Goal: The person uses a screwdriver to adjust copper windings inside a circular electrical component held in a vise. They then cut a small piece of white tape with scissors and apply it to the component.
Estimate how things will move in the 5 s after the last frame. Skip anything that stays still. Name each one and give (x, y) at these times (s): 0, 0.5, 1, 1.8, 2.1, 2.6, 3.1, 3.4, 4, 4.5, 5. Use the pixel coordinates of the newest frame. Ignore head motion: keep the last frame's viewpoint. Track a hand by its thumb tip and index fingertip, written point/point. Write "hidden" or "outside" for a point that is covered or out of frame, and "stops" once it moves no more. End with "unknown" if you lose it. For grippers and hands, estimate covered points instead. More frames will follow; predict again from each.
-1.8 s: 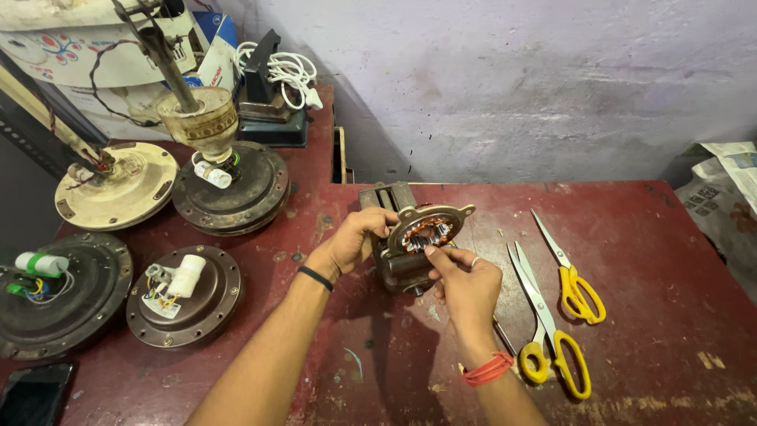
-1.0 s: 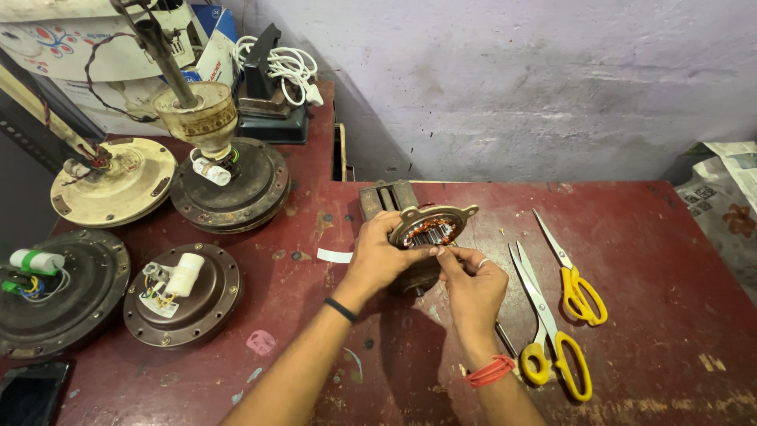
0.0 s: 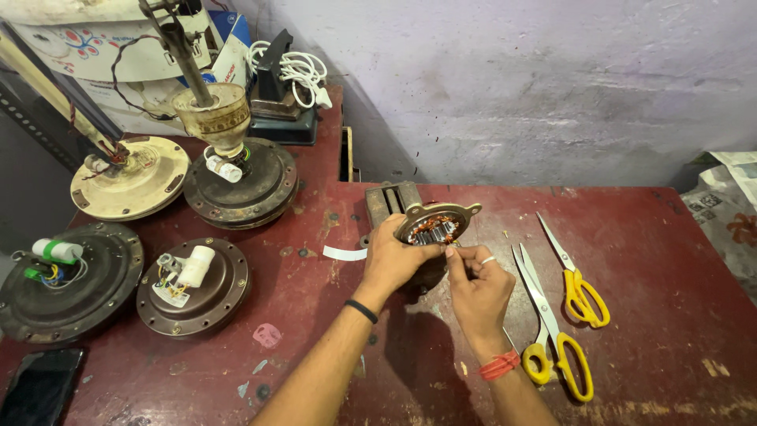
left hand: (441, 247)/(425, 225) (445, 249)/(433, 222) (446, 250)/(433, 226) (444, 248)/(426, 212) (444, 243)/(430, 215) (442, 244)/(433, 213) (442, 244)/(427, 211) (441, 245)/(427, 212) (441, 248)/(427, 221) (439, 242)/(428, 213) (446, 248)/(426, 205)
right hand: (452, 249)/(453, 254) (453, 251)/(457, 261) (458, 256)/(461, 266) (455, 257)/(467, 245) (460, 260)/(461, 255) (459, 265)/(464, 255) (450, 242)/(460, 208) (449, 245)/(461, 203) (451, 249)/(460, 207) (451, 247)/(463, 213) (455, 254)/(466, 208)

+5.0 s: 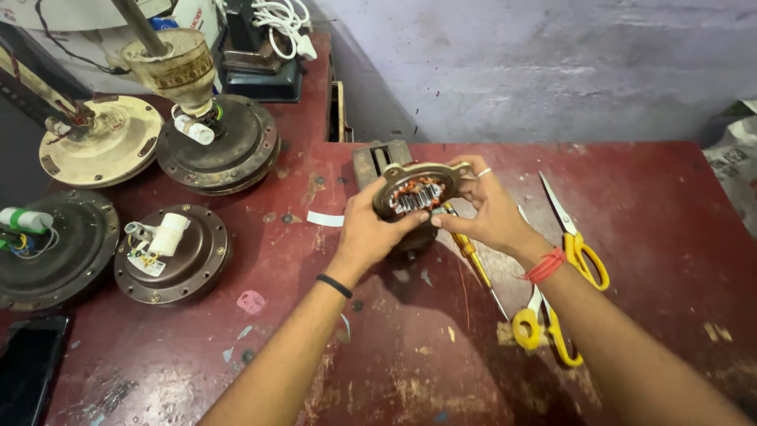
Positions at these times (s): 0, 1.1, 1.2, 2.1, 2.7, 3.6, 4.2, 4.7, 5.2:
large yellow-handled scissors: (538, 296) (538, 296) (538, 296) (537, 292) (429, 336) (372, 316) stops
white tape strip: (325, 219) (347, 259) (353, 262) (336, 270) (321, 252) (324, 263) (325, 266) stops
left hand: (427, 217)/(407, 170) (341, 270)/(339, 256) (342, 274)/(341, 264) (350, 268)/(349, 261) (337, 243)/(335, 232) (334, 259)/(333, 249) (336, 262)/(336, 253) (338, 262)/(335, 256) (339, 266)/(336, 260)
right hand: (439, 222)/(453, 172) (503, 331)/(510, 332) (505, 328)/(512, 327) (571, 319)/(563, 289) (432, 412)/(421, 340) (353, 378)/(375, 319) (357, 375)/(377, 322) (360, 376)/(375, 329) (363, 377)/(374, 336)

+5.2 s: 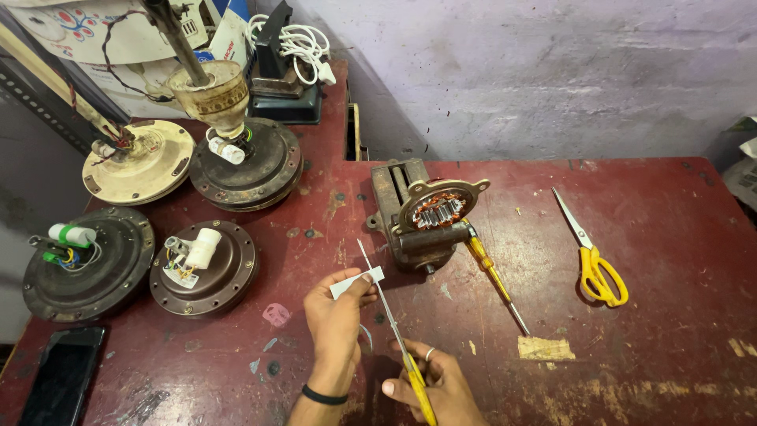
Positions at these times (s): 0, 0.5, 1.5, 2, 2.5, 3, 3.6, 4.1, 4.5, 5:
large yellow-handled scissors: (396, 331) (395, 338) (404, 333) (404, 351) (400, 349) (405, 360) stops
white tape strip: (354, 282) (353, 289) (325, 298) stops
small white tape piece: hidden hidden (383, 256) (387, 262) hidden hidden (430, 331) (414, 318) (402, 309) (389, 298)
left hand: (364, 278)/(360, 272) (363, 286)/(360, 280) (380, 268)/(378, 246) (371, 268)/(380, 248) (376, 281)/(380, 266) (413, 336)/(416, 327) (424, 332)/(423, 315) (425, 321)/(428, 311) (415, 311)/(417, 305) (402, 302)/(388, 282)
right hand: (389, 388)/(396, 348) (387, 397)/(389, 359) (433, 393)/(417, 331) (433, 416)/(431, 379) (409, 391)/(402, 350) (424, 330)/(424, 321) (433, 345)/(432, 325) (440, 334)/(434, 316) (433, 320)/(432, 308) (460, 286)/(471, 262)

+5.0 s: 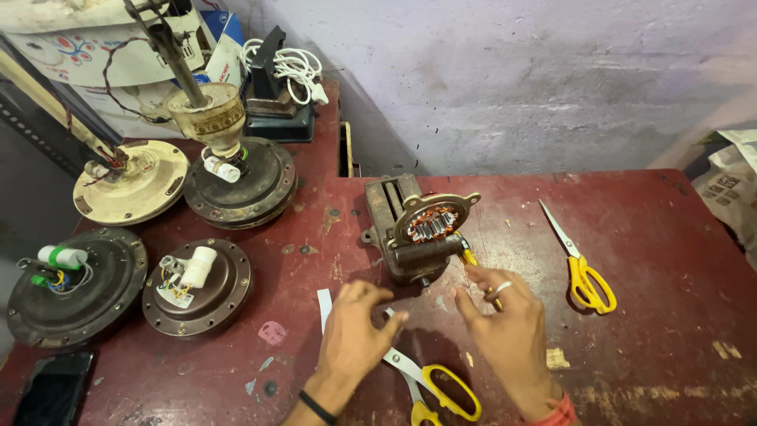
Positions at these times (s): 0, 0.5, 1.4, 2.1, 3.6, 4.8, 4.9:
left hand: (399, 311)/(385, 292) (445, 243)/(399, 177) (452, 238)/(432, 205) (449, 235)/(430, 209) (418, 243)/(432, 223) (420, 251)/(426, 229) (421, 250)/(424, 231)
right hand: (455, 293)/(465, 270) (456, 284)/(463, 268) (462, 282)/(465, 275) (462, 253)/(463, 245) (460, 242)/(453, 236) (445, 237)/(448, 236) (446, 236)/(449, 237)

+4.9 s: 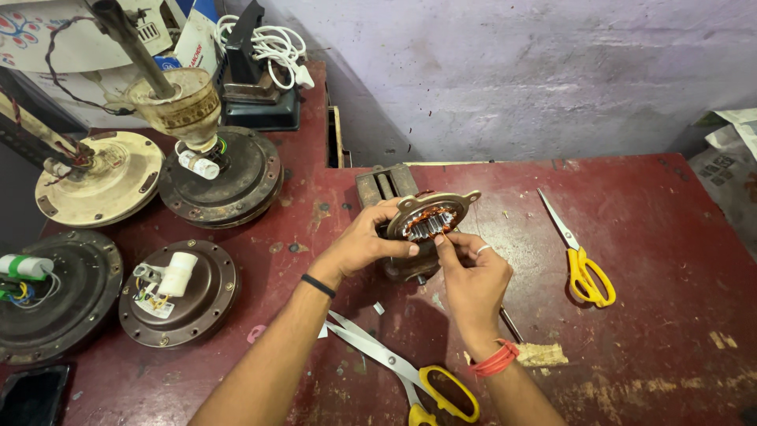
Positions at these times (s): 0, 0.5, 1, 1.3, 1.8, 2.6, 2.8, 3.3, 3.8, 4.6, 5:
left hand: (415, 254)/(418, 232) (429, 248)/(421, 226) (436, 242)/(422, 214) (436, 241)/(423, 215) (436, 243)/(424, 217) (421, 251)/(411, 214) (388, 241)/(399, 206) (410, 175)/(416, 198) (415, 203)/(423, 202) (408, 210)/(418, 205) (378, 230)/(371, 190)
right hand: (441, 238)/(444, 238) (441, 241)/(443, 237) (449, 236)/(463, 214) (443, 237)/(447, 214) (442, 238)/(452, 191) (435, 251)/(441, 239) (438, 250)/(442, 240) (440, 248)/(442, 237) (434, 244)/(436, 237) (434, 242)/(438, 234) (441, 235)/(460, 234)

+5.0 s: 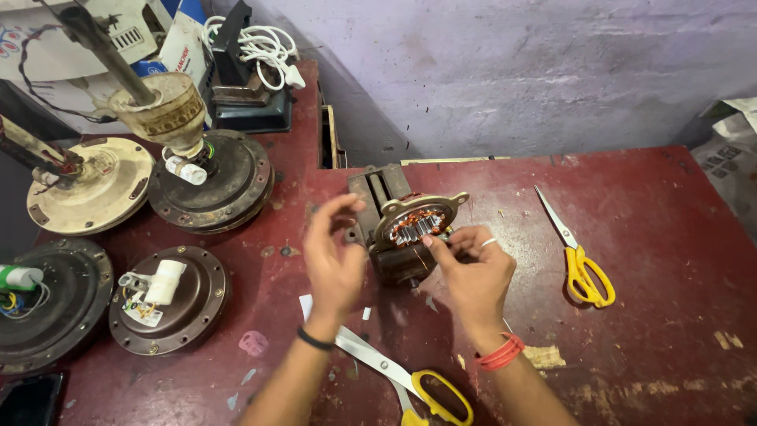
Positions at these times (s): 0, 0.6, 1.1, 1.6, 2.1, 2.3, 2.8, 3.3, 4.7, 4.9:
yellow screwdriver: (506, 328) (506, 328) (506, 328) (506, 328) (474, 286) (484, 273) (515, 324) (494, 332) (488, 330) (489, 328)
left hand: (364, 234)/(355, 193) (423, 241)/(408, 206) (422, 238)/(408, 213) (421, 241)/(406, 213) (419, 243)/(407, 218) (420, 245)/(408, 218) (418, 245)/(408, 219) (418, 255)/(409, 225) (416, 247)/(409, 226) (417, 247)/(409, 228)
right hand: (430, 238)/(450, 236) (432, 238)/(433, 207) (436, 237)/(434, 207) (444, 240)/(447, 204) (486, 321)/(493, 317) (490, 315)/(492, 315) (444, 265)/(448, 257) (440, 268)/(442, 261) (435, 271)/(442, 272) (436, 271)/(443, 272)

